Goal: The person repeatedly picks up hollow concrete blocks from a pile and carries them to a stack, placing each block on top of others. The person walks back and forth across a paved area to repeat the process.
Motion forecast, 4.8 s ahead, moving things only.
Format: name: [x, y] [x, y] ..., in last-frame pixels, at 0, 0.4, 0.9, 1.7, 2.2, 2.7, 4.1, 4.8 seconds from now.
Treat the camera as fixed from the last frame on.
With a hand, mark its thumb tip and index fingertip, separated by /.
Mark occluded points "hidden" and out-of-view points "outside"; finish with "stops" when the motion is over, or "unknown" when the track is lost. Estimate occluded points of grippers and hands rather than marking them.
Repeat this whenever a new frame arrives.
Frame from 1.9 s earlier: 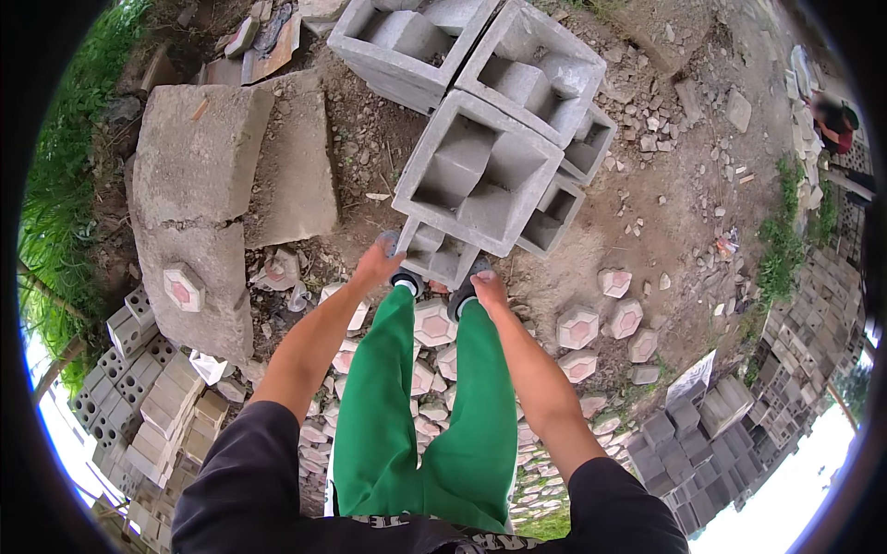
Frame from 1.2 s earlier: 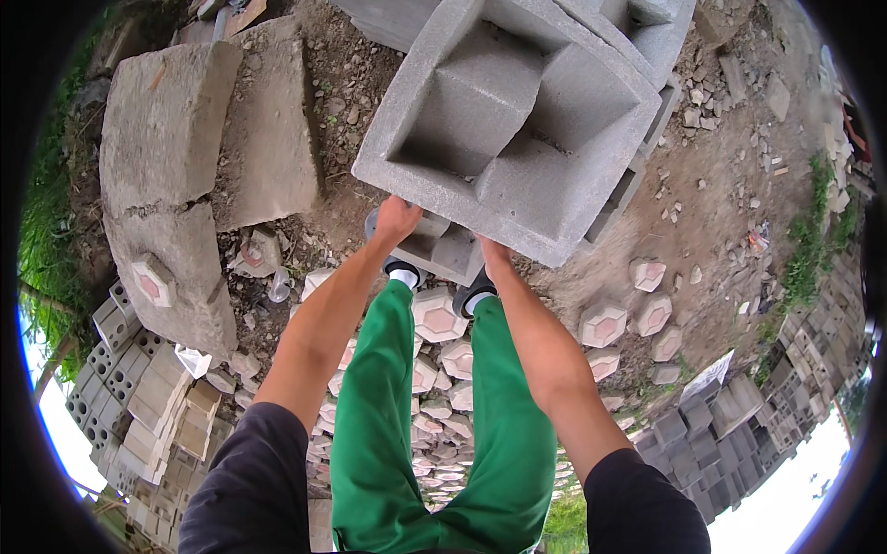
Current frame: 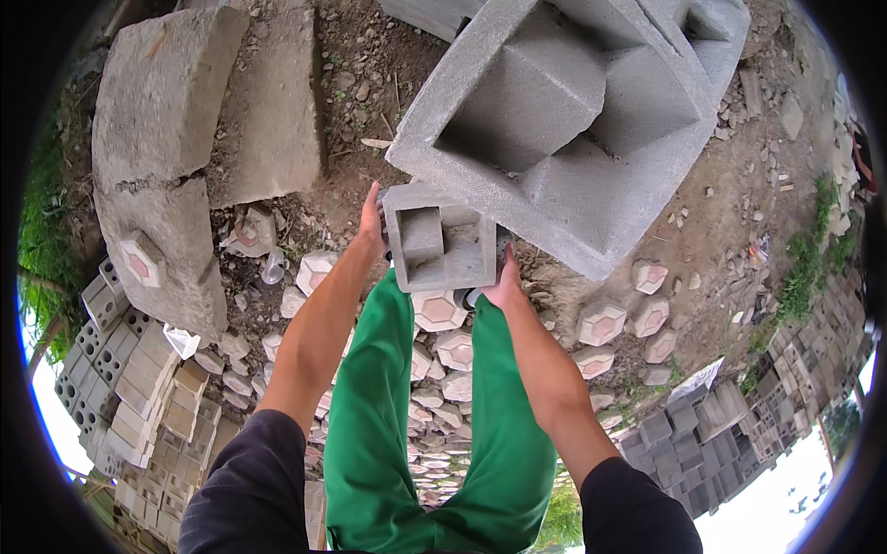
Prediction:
square gray hollow concrete block: [442, 241] [442, 243] [440, 256] outside outside outside outside outside
left hand: [374, 184]/[398, 195] [403, 176]/[416, 189] [387, 211]/[403, 216] [201, 436]/[309, 447] unknown
right hand: [512, 245]/[481, 246] [500, 244]/[474, 243] [498, 246]/[477, 249] [620, 511]/[562, 524] outside outside outside outside

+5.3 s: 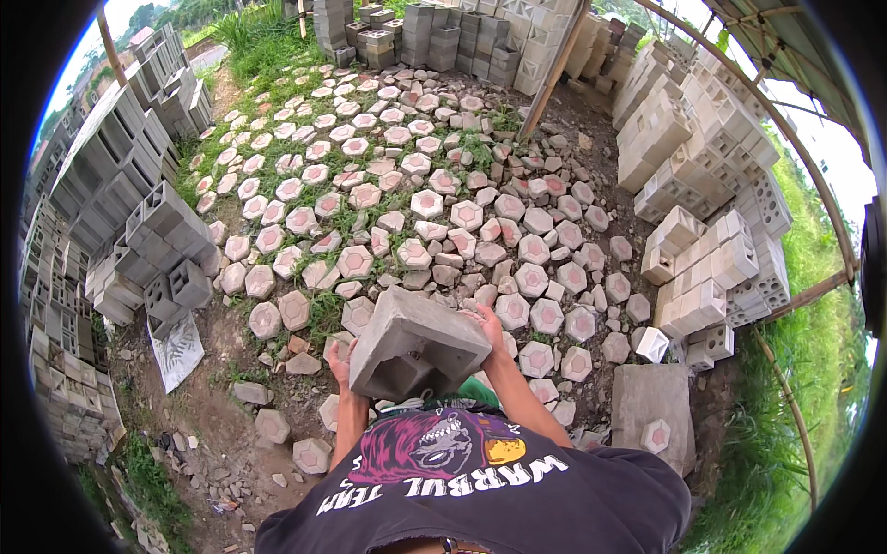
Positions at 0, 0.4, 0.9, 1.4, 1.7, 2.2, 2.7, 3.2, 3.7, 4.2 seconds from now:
square gray hollow concrete block: [417, 346] [443, 298] [439, 279] [398, 240] [389, 227] [349, 193] [341, 147] [353, 134] [334, 112] [326, 99]
left hand: [331, 342]/[358, 335] [357, 295]/[383, 290] [361, 264]/[387, 266] [333, 217]/[358, 221] [327, 211]/[353, 216] [287, 203]/[307, 199] [283, 156]/[301, 151] [302, 130]/[320, 131] [294, 102]/[309, 106] [297, 87]/[311, 94]
right hand: [480, 304]/[458, 312] [504, 260]/[483, 265] [501, 251]/[481, 255] [470, 223]/[453, 226] [455, 204]/[437, 207] [398, 163]/[383, 171] [386, 120]/[373, 126] [403, 115]/[389, 119] [382, 103]/[370, 103] [369, 92]/[358, 93]

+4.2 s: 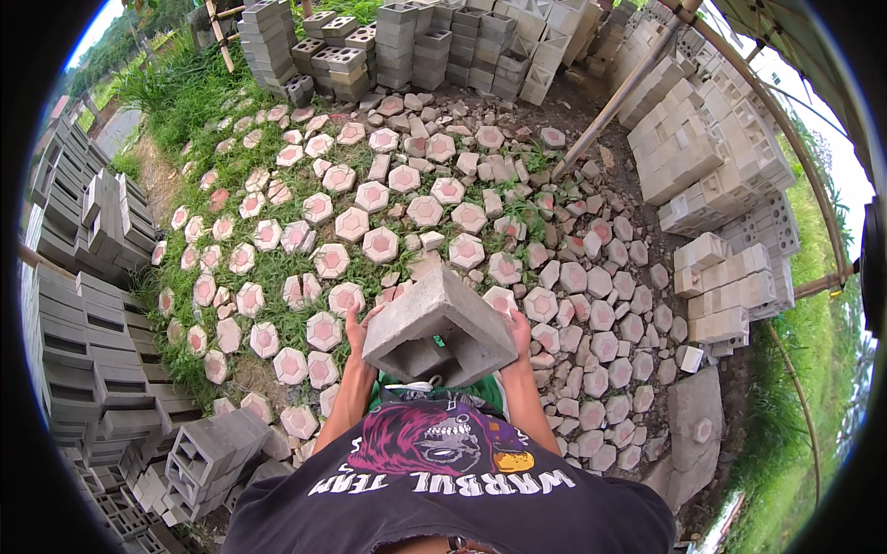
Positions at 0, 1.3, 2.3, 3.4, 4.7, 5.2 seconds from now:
square gray hollow concrete block: [439, 330] [483, 201] [452, 112] [475, 75] [471, 44] [455, 28]
left hand: [354, 302]/[384, 303] [417, 169]/[439, 182] [401, 87]/[418, 99] [429, 60]/[443, 68] [435, 28]/[446, 37] [414, 27]/[426, 29]
right hand: [513, 308]/[492, 308] [546, 197]/[529, 193] [505, 113]/[490, 110] [515, 72]/[502, 72] [506, 45]/[495, 43] [483, 18]/[475, 21]

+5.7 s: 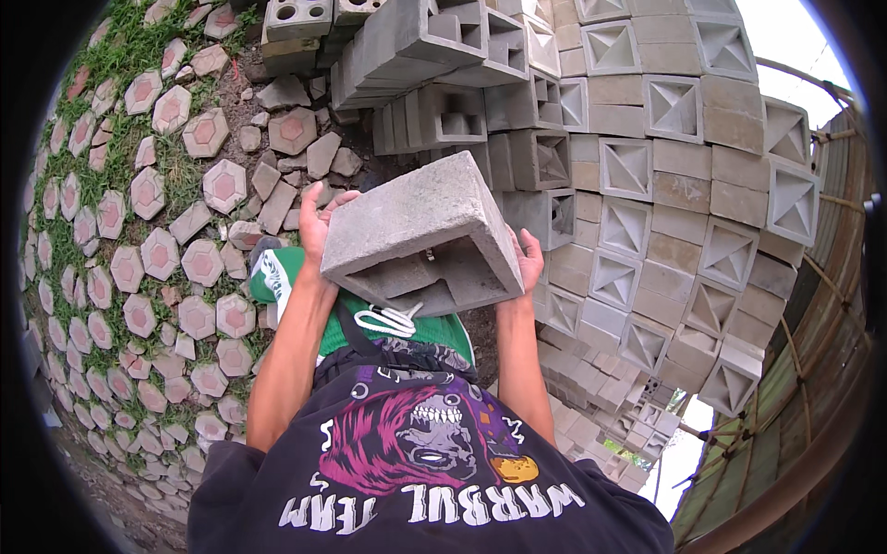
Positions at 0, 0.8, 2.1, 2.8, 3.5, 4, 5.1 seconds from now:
square gray hollow concrete block: [423, 238] [454, 164] [480, 123] [481, 108] [475, 112] [458, 110] hidden
left hand: [317, 189]/[356, 196] [381, 162]/[390, 163] [428, 103]/[430, 114] [433, 89]/[430, 98] [425, 120]/[423, 128] [332, 231]/[346, 244] [201, 419]/[204, 411]
right hand: [526, 233]/[500, 222] [473, 208]/[454, 206] [477, 178]/[464, 169] [478, 152]/[464, 145] [459, 155]/[444, 153] [384, 193]/[376, 200] [115, 328]/[127, 337]

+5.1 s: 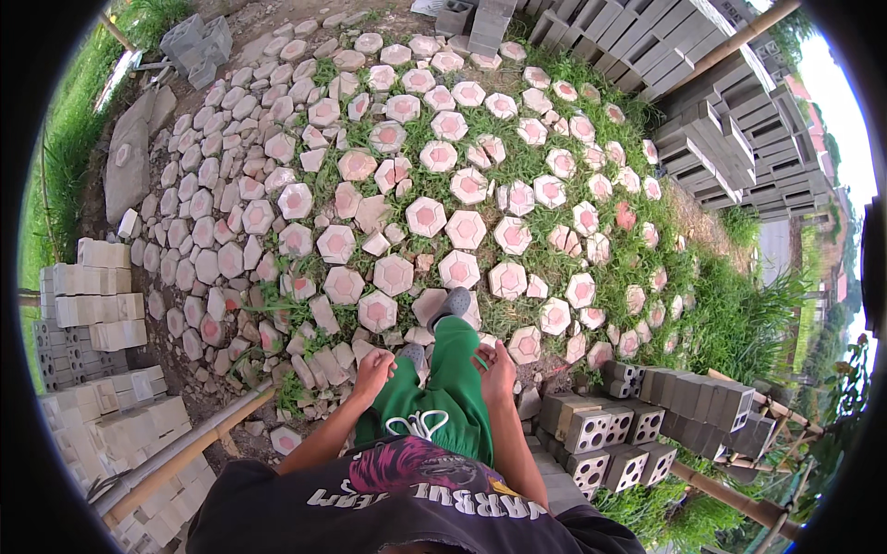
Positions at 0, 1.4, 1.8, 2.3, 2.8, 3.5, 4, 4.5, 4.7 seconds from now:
left hand: [391, 354]/[394, 359] [379, 91]/[382, 95] [344, 77]/[348, 82] [316, 50]/[319, 53] [304, 26]/[308, 29] [269, 13]/[272, 16] [250, 12]/[253, 14] outside outside
right hand: [502, 343]/[489, 347] [482, 87]/[481, 96] [429, 48]/[430, 54] [375, 12]/[378, 16] outside outside outside/[289, 1] outside outside

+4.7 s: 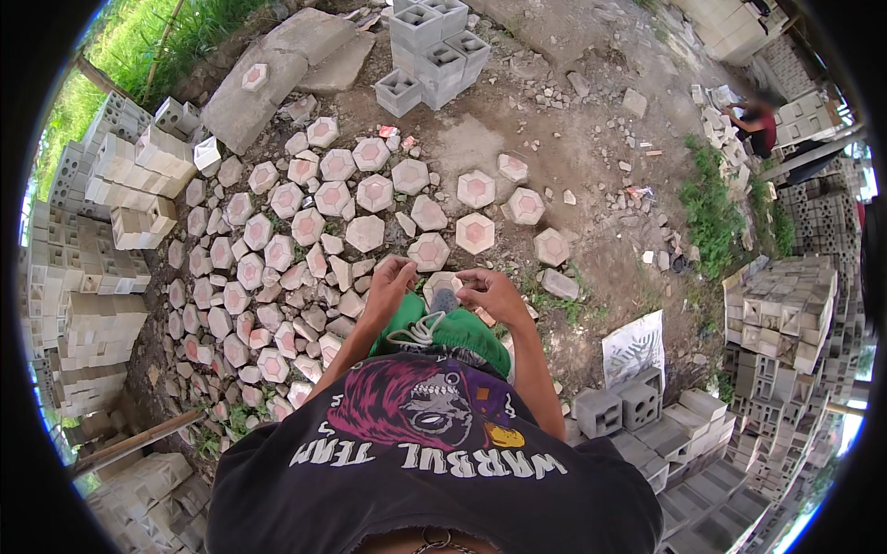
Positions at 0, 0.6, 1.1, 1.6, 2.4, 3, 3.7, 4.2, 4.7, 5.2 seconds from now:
left hand: [412, 265]/[415, 268] [435, 227]/[437, 233] [418, 133]/[421, 139] [427, 100]/[418, 104] [462, 54]/[453, 63] [447, 52]/[441, 61] [379, 29]/[373, 36] [358, 34]/[357, 38] [369, 7]/[366, 9] [388, 3]/[382, 4]
right hand: [463, 296]/[460, 281] [483, 250]/[484, 240] [469, 157]/[470, 161] [460, 103]/[460, 123] [497, 61]/[502, 65] [485, 57]/[494, 66] [424, 23]/[429, 33] [409, 18]/[413, 26] [423, 0]/[422, 4] [450, 14]/[447, 23]

